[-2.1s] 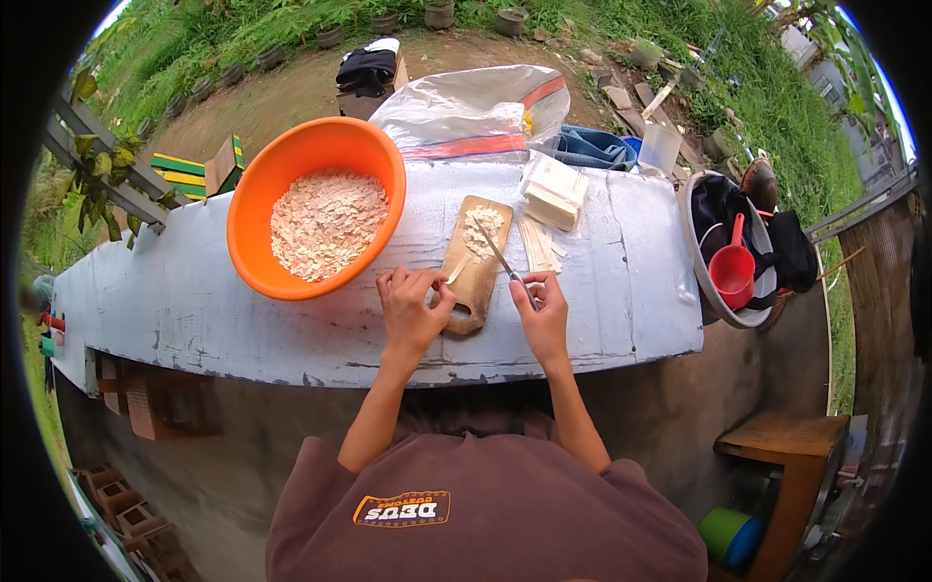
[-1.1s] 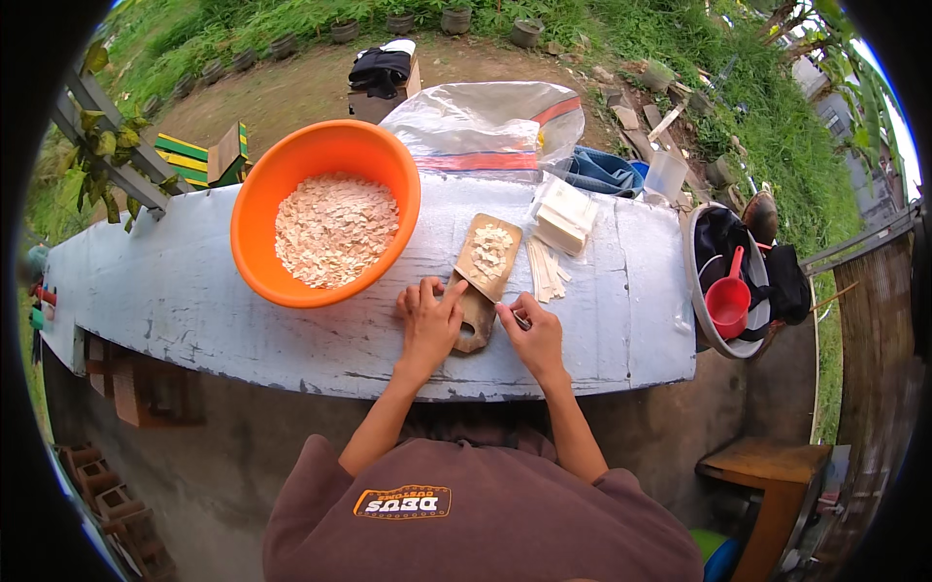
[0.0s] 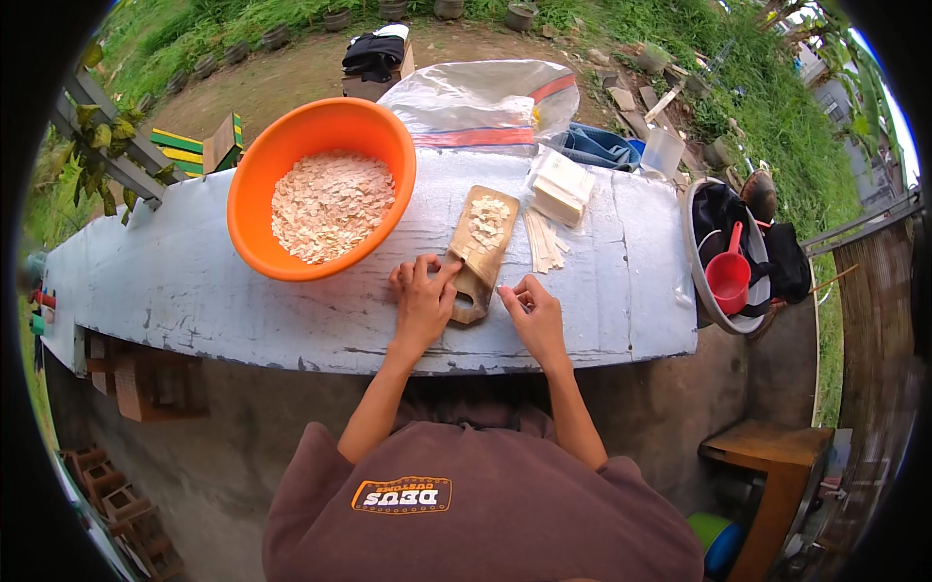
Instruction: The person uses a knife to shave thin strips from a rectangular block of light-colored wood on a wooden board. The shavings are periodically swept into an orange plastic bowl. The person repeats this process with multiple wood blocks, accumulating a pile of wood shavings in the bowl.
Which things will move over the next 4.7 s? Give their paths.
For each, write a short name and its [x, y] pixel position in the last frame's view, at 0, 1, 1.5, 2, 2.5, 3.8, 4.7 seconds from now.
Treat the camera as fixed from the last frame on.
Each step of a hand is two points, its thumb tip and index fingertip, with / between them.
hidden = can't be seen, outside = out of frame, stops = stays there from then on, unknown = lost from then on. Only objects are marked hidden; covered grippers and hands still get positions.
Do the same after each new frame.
small kitchen knife: [489, 285] [480, 278] [485, 293] [481, 296] [473, 288] [457, 287] [489, 278]
left hand: [450, 285]/[457, 266] [451, 287]/[456, 275] [450, 291]/[452, 281] [446, 292]/[448, 283] [445, 293]/[446, 282] stops
right hand: [502, 288]/[514, 300] [488, 280]/[502, 291] [497, 298]/[511, 308] [492, 300]/[508, 309] [477, 284]/[492, 294] [469, 289]/[484, 301] [500, 283]/[512, 295]

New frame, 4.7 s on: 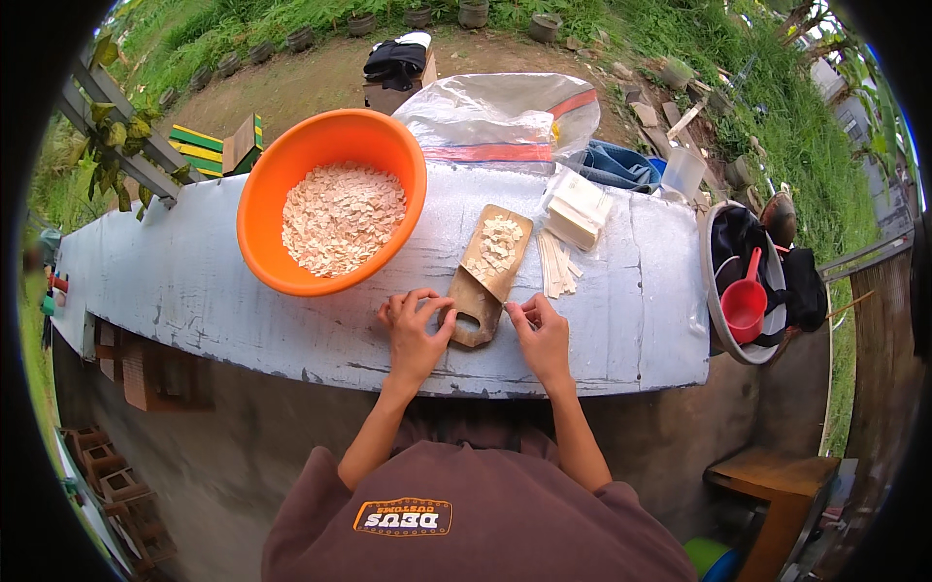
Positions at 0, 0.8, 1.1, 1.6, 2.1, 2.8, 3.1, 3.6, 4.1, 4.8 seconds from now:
small kitchen knife: [498, 300] [566, 285] [558, 286] [509, 274] [360, 258] [338, 255] [370, 202] [373, 202] [366, 210] [377, 206]
wooden cutting board: [486, 275] [486, 275] [487, 272] [464, 275] [329, 261] [321, 256] [323, 258] hidden hidden [329, 259]
left hand: [452, 316]/[448, 305] [486, 286]/[483, 270] [496, 321]/[481, 265] [459, 332]/[446, 278] [341, 328]/[316, 269] [328, 325]/[305, 283] [327, 324]/[306, 285] unknown
right hand: [509, 305]/[521, 318] [575, 294]/[575, 307] [556, 300]/[563, 297] [522, 304]/[527, 287] [388, 283]/[375, 256] [360, 268]/[349, 250] [383, 222]/[376, 203] [387, 223]/[382, 205] [382, 229]/[378, 210] [394, 224]/[392, 208]

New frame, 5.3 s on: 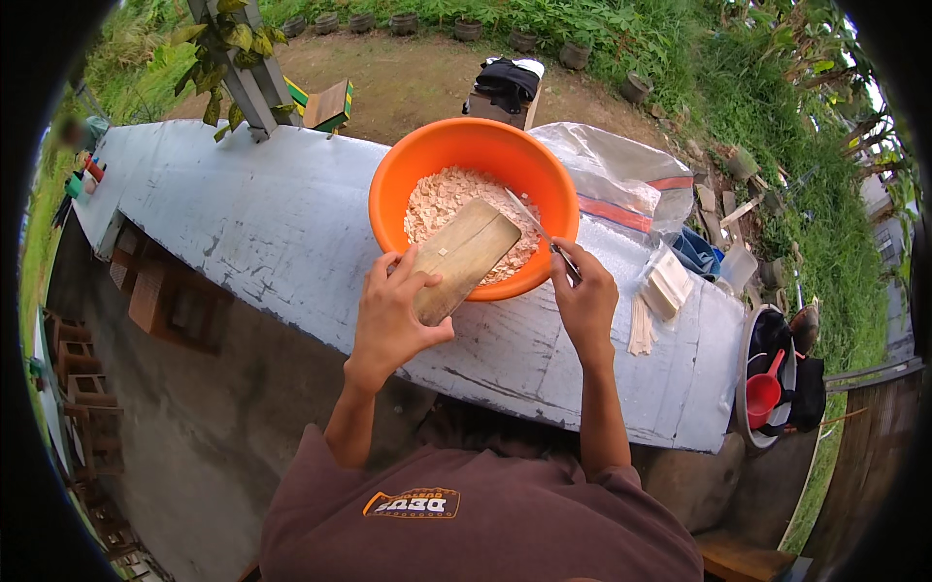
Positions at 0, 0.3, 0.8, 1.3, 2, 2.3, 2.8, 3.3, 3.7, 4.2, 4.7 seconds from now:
small kitchen knife: [542, 233] [471, 283] [527, 247] [628, 311] [647, 344] [644, 345] [644, 343] [654, 345] [622, 339] [605, 342] [601, 339]
wooden cutting board: [459, 260] [462, 258] [464, 257] [576, 314] [578, 338] stops
thin pale wood strip: hidden hidden hidden hidden hidden hidden hidden [643, 319] [592, 318] stops
left hand: [442, 323]/[432, 281] [443, 322]/[432, 280] [446, 315]/[435, 278] [539, 364]/[549, 324] [610, 346]/[617, 328] [621, 327]/[629, 317] [630, 324]/[632, 321] [638, 321]/[638, 317] [584, 319]/[589, 308] [574, 322]/[586, 317] [568, 323]/[583, 316]
right hand: [552, 259]/[553, 243] [490, 306]/[488, 287] [539, 265]/[540, 251] [622, 317]/[627, 307] [646, 357]/[648, 351] [643, 358]/[644, 352] [644, 358]/[645, 350] [653, 360]/[651, 352] [625, 356]/[623, 348] [608, 365]/[609, 348] [605, 358]/[606, 342]

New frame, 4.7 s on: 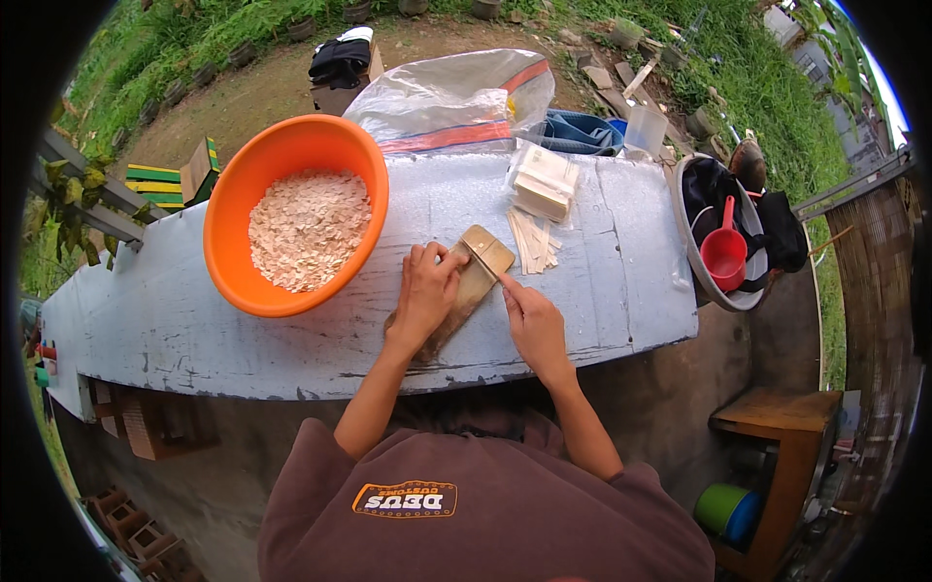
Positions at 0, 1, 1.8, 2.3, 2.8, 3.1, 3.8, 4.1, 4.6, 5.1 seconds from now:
small kitchen knife: [494, 274] [480, 271] [470, 279] [462, 276] [455, 278] [451, 277] [444, 287] [450, 300] [463, 300] [452, 301]
thin pale wood strip: [475, 256] [464, 263] [456, 271] [450, 276] hidden hidden hidden hidden hidden hidden
left hand: [452, 272]/[465, 258] [440, 284]/[452, 270] [434, 289]/[444, 276] [433, 289]/[439, 278] [431, 288]/[432, 282] [432, 283]/[426, 277] [431, 284]/[423, 279] [414, 287]/[410, 283] [415, 295]/[415, 287] [396, 292]/[400, 280]
right hand: [506, 292]/[501, 274] [490, 292]/[484, 270] [482, 300]/[476, 278] [474, 299]/[467, 276] [468, 299]/[462, 278] [463, 299]/[458, 278] [455, 308]/[450, 287] [461, 323]/[455, 300] [474, 327]/[468, 305] [464, 330]/[456, 306]

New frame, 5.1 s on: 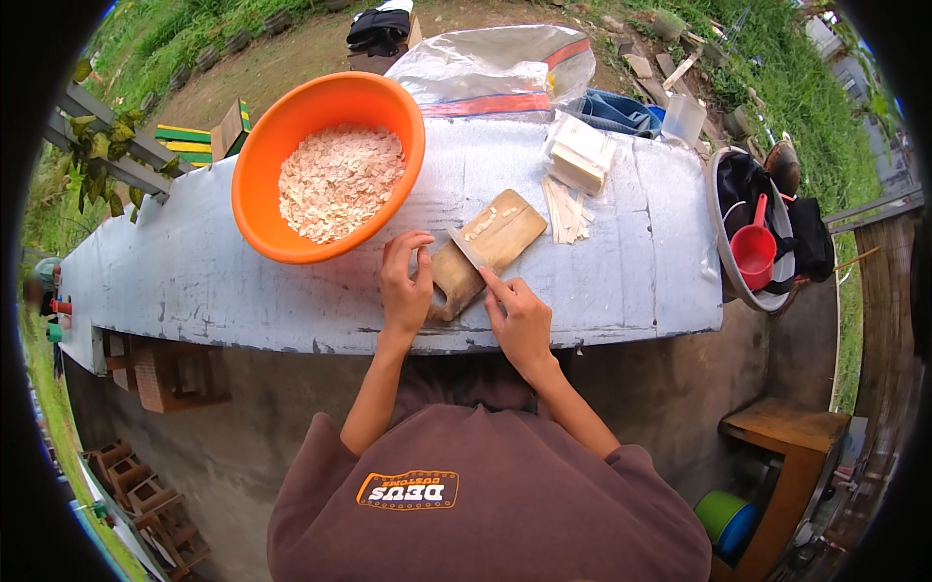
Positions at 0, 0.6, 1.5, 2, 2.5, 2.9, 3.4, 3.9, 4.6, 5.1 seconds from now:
small kitchen knife: [479, 265] [528, 238] [595, 239] [586, 235] [532, 250] [523, 254] [514, 246] [512, 250] [506, 254] [497, 252]
thin pale wood strip: hidden hidden hidden [525, 218] [494, 244] [500, 237] [498, 236] [496, 238] [492, 243] [488, 250]
left hand: [423, 251]/[428, 239] [478, 234]/[482, 222] [558, 223]/[558, 215] [535, 216]/[540, 208] [473, 264]/[480, 253] [481, 258]/[492, 245] [472, 261]/[490, 242] [473, 265]/[486, 248] [472, 266]/[481, 254] [474, 268]/[479, 255]
right hand: [488, 296]/[482, 270] [539, 258]/[533, 243] [593, 251]/[596, 233] [586, 249]/[587, 228] [535, 263]/[533, 243] [535, 278]/[530, 258] [526, 268]/[521, 249] [523, 271]/[518, 251] [517, 272]/[512, 255] [509, 269]/[504, 251]

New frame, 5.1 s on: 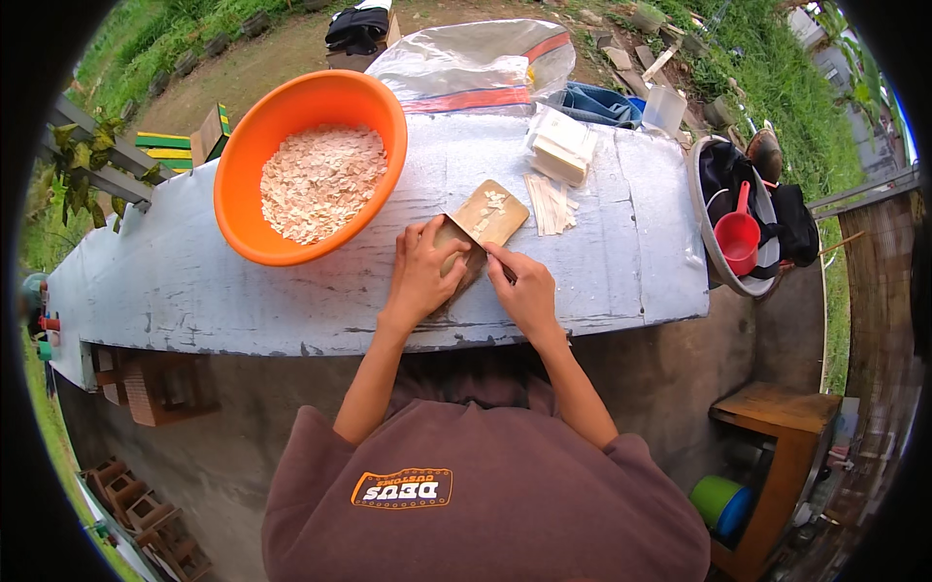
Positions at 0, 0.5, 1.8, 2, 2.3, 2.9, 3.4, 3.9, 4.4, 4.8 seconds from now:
small kitchen knife: [481, 246] [476, 252] [464, 262] [467, 270] [466, 271] [467, 288] [501, 236] [557, 221] [590, 250] [589, 251]
thin pale wood strip: [472, 244] [468, 251] [461, 263] [459, 265] [459, 268] hidden hidden hidden hidden hidden
left hand: [458, 263]/[463, 250] [458, 264]/[453, 257] [456, 272]/[447, 274] [455, 272]/[446, 274] [455, 274]/[446, 274] [421, 265]/[420, 258] [445, 256]/[447, 248] [500, 237]/[504, 230] [554, 223]/[559, 209] [551, 226]/[562, 215]
right hand: [494, 263]/[488, 246] [489, 267]/[484, 251] [479, 278]/[474, 263] [481, 282]/[475, 269] [479, 286]/[475, 272] [487, 304]/[480, 290] [511, 247]/[508, 236] [566, 227]/[558, 227] [588, 245]/[585, 243] [585, 241]/[585, 240]

